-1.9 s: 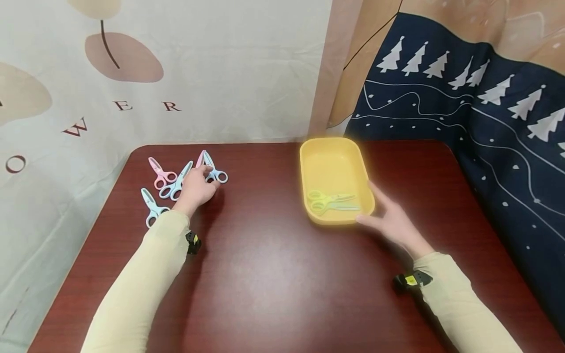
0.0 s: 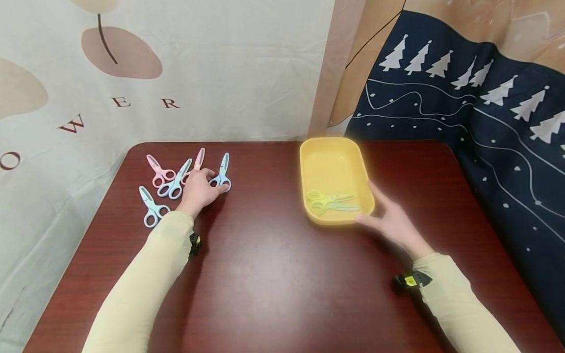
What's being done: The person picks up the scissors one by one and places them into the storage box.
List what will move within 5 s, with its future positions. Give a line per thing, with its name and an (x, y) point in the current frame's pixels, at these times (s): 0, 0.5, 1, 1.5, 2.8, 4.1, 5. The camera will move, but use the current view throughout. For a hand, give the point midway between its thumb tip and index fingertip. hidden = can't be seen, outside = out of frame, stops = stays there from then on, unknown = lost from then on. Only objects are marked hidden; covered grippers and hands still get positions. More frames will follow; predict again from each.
light blue safety scissors: (222, 174) (226, 176) (230, 176) (230, 177) (234, 174) (254, 171) (271, 169)
left hand: (212, 180) (216, 183) (217, 181) (214, 178) (217, 173) (237, 169) (252, 167)

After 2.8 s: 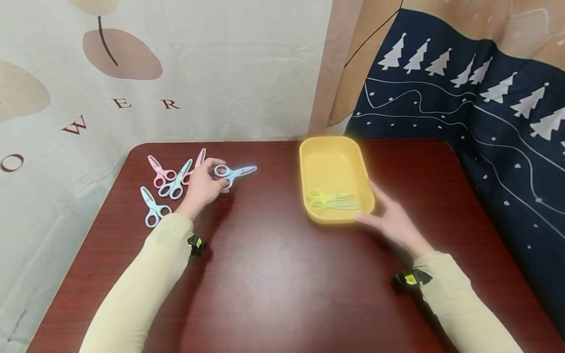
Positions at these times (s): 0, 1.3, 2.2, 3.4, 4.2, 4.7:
light blue safety scissors: (234, 174) (253, 170) (270, 168) (294, 169) (310, 171) (319, 172)
left hand: (217, 173) (237, 169) (252, 167) (278, 166) (294, 166) (303, 167)

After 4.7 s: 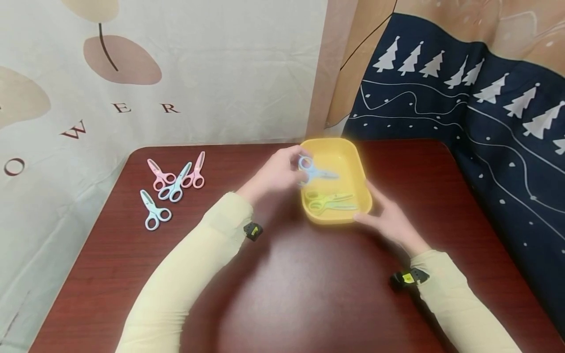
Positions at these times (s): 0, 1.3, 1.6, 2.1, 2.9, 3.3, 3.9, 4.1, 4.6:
light blue safety scissors: (316, 173) (327, 176) (328, 179) (329, 184) (329, 190) (329, 191) (327, 188) (325, 184) (325, 184)
left hand: (300, 168) (311, 172) (311, 177) (311, 180) (313, 183) (313, 182) (314, 180) (313, 181) (303, 180)

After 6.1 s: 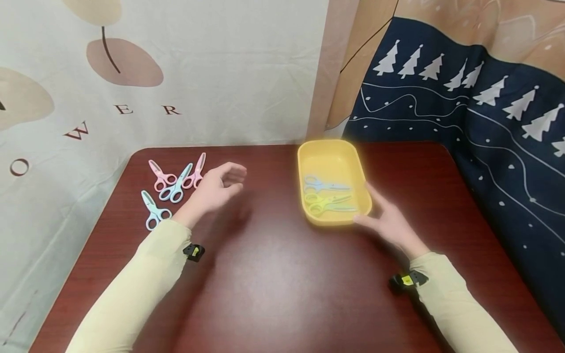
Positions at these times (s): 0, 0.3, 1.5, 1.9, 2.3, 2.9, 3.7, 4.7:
left hand: (235, 178) (220, 181) (161, 191) (145, 198) (140, 206) (143, 214) (143, 218) (143, 221)

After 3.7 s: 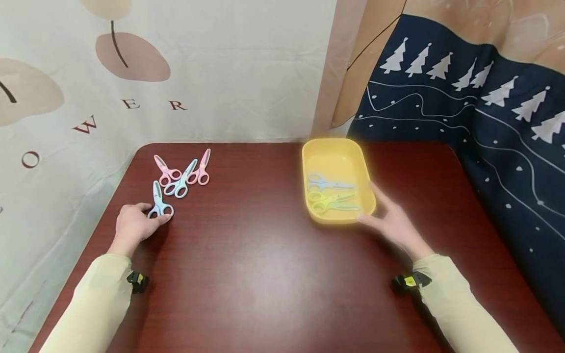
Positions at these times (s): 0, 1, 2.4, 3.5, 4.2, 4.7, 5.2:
light blue safety scissors: (159, 203) (157, 201) (167, 197) (182, 187) (204, 180) (222, 174) (239, 167)
left hand: (148, 213) (148, 215) (155, 207) (166, 197) (187, 186) (203, 178) (220, 171)

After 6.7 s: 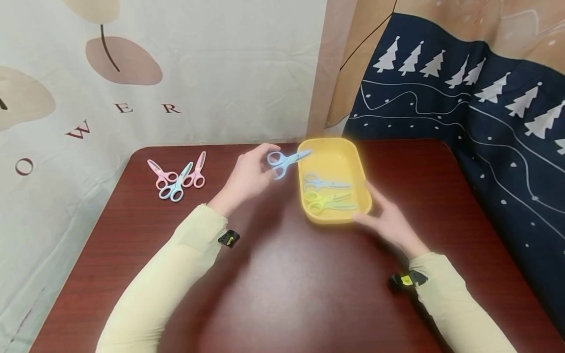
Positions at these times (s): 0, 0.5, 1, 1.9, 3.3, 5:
light blue safety scissors: (289, 161) (302, 159) (312, 157) (325, 158) (328, 174) (328, 180)
left hand: (271, 160) (286, 157) (296, 156) (310, 156) (313, 171) (311, 174)

